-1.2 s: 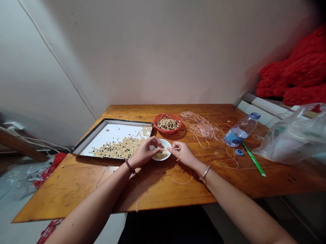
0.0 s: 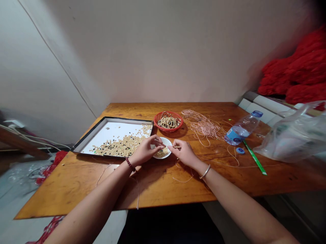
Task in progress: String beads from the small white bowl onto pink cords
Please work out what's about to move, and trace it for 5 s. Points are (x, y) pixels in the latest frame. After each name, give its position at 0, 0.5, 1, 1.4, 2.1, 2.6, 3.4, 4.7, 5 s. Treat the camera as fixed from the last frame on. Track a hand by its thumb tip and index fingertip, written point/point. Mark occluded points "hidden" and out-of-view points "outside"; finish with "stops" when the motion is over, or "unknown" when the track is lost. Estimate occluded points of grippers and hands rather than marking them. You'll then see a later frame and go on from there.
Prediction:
left hand: (165, 147)/(162, 145) (165, 147)/(162, 145) (165, 147)/(162, 145) (165, 148)/(161, 145) (164, 148)/(159, 147) (165, 148)/(165, 146) (165, 154)/(160, 156) (164, 151)/(163, 150) (165, 152)/(164, 151)

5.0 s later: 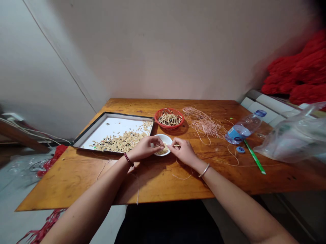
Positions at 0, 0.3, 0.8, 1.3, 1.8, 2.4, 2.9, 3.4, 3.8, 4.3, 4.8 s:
left hand: (165, 149)/(164, 148) (165, 149)/(165, 149) (165, 148)/(164, 141) (165, 147)/(163, 140) (164, 145)/(162, 140) (165, 143)/(164, 141) (165, 142)/(164, 139) (167, 147)/(166, 145) (166, 146)/(166, 146) (163, 145)/(158, 148) (165, 153)/(162, 153)
right hand: (168, 146)/(173, 149) (167, 147)/(171, 150) (168, 143)/(169, 145) (170, 143)/(172, 147) (170, 144)/(169, 147) (169, 147)/(170, 150) (169, 146)/(169, 149) (168, 147)/(168, 150) (170, 145)/(169, 150) (172, 141)/(171, 144) (174, 137)/(173, 142)

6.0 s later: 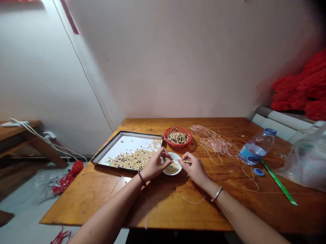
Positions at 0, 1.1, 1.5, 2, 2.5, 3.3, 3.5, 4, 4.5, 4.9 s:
left hand: (172, 160)/(167, 157) (173, 165)/(170, 162) (173, 163)/(168, 160) (172, 163)/(169, 161) (172, 164)/(170, 161) (175, 165)/(172, 163) (175, 165)/(173, 162) (173, 163)/(169, 160) stops
right hand: (179, 160)/(183, 162) (178, 163)/(181, 165) (179, 162)/(183, 166) (178, 161)/(183, 166) (178, 163)/(183, 167) (178, 162)/(177, 163) (176, 163)/(175, 168) (178, 161)/(182, 166) stops

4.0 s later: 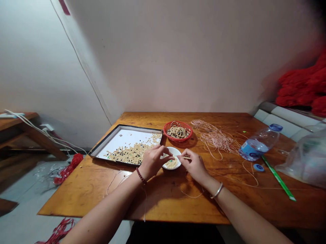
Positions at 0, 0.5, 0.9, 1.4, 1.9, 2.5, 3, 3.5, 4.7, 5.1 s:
pink cord with strung beads: (187, 158) (185, 161) (185, 160) (184, 162) (186, 160) (185, 159) (188, 168) (190, 168) (186, 160) (186, 160)
left hand: (173, 158)/(169, 155) (174, 159)/(169, 155) (175, 159)/(170, 155) (175, 160)/(172, 157) (176, 160)/(173, 158) (175, 158)/(173, 152) (176, 166)/(169, 167) (175, 166)/(172, 167) (175, 162)/(174, 161) (176, 161)/(175, 161)
right hand: (178, 156)/(182, 161) (178, 159)/(182, 163) (178, 158)/(181, 163) (177, 161)/(180, 163) (178, 159)/(179, 163) (178, 156)/(178, 161) (182, 153)/(187, 157) (184, 149)/(187, 154) (177, 160)/(181, 161) (177, 160)/(181, 161)

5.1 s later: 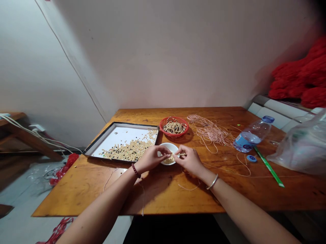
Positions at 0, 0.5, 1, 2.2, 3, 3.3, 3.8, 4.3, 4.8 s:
left hand: (171, 157)/(170, 156) (173, 156)/(168, 159) (173, 161)/(164, 163) (171, 154)/(169, 149) (171, 155)/(169, 150) (171, 155)/(169, 151) (172, 157)/(171, 155) (169, 155)/(170, 156) (169, 155)/(167, 151)
right hand: (173, 156)/(176, 156) (173, 158)/(170, 156) (178, 149)/(178, 150) (174, 155)/(177, 155) (174, 156)/(176, 156) (174, 156)/(178, 157) (173, 159)/(173, 158) stops

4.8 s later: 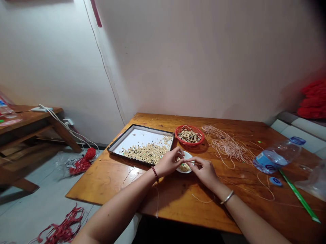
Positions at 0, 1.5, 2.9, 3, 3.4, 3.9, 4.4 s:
pink cord with strung beads: (197, 163) (197, 162) (202, 161) (206, 160) (203, 159) (201, 159) (200, 159)
left hand: (186, 160)/(184, 156) (182, 169)/(182, 170) (191, 157)/(189, 157) stops
right hand: (188, 162)/(187, 161) (190, 161)/(189, 162) (193, 158)/(193, 160) stops

